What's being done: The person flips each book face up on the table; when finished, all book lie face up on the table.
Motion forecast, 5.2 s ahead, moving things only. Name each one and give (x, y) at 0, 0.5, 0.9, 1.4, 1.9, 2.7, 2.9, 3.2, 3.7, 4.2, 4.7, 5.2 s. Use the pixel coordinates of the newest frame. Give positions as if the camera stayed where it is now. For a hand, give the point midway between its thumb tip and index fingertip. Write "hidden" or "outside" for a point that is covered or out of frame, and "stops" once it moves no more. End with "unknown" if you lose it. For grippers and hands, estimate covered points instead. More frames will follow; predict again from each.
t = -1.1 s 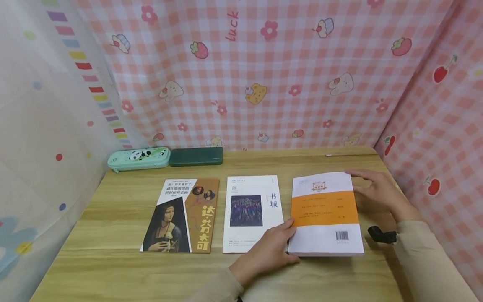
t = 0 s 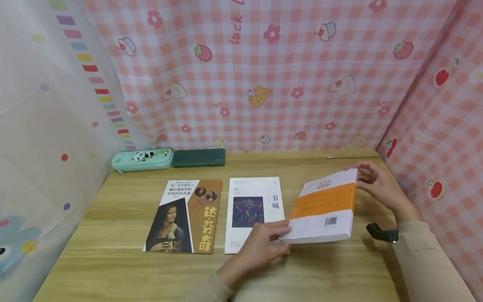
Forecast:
thick paperback book with orange band and illustrated cover: (324, 205) (323, 199) (318, 193) (315, 191) (317, 199) (315, 217) (315, 217) (316, 217) (316, 218) (316, 217) (318, 217) (320, 215)
left hand: (288, 233) (289, 226) (283, 216) (279, 212) (280, 215) (282, 221) (281, 219) (277, 214) (274, 203) (276, 207) (285, 218) (293, 217)
right hand: (346, 174) (349, 167) (350, 163) (347, 160) (341, 164) (322, 178) (320, 182) (327, 186) (338, 201) (342, 200) (338, 188) (334, 190)

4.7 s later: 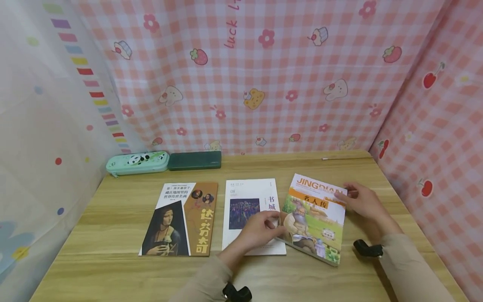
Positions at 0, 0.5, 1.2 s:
left hand: (281, 218) (289, 218) (296, 221)

